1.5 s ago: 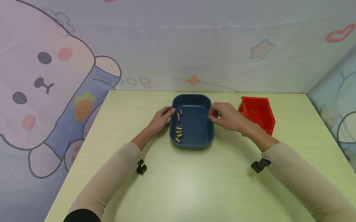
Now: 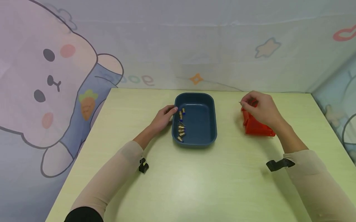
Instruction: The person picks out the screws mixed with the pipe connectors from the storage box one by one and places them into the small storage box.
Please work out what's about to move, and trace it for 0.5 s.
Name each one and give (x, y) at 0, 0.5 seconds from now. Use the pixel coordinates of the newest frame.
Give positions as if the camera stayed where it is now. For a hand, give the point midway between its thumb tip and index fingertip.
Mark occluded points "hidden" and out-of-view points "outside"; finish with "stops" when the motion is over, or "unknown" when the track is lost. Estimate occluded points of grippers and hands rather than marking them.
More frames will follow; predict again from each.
small dark screw: (240, 102) (248, 101)
right hand: (237, 104) (243, 101)

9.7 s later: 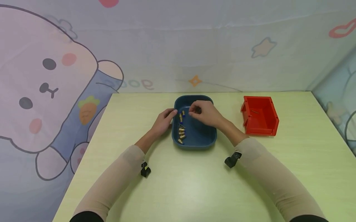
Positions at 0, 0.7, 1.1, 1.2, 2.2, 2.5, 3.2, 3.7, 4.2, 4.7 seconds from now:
right hand: (188, 113) (179, 115) (179, 116) (178, 118) (181, 124) (181, 124) (183, 124) (182, 122) (182, 120) (181, 118)

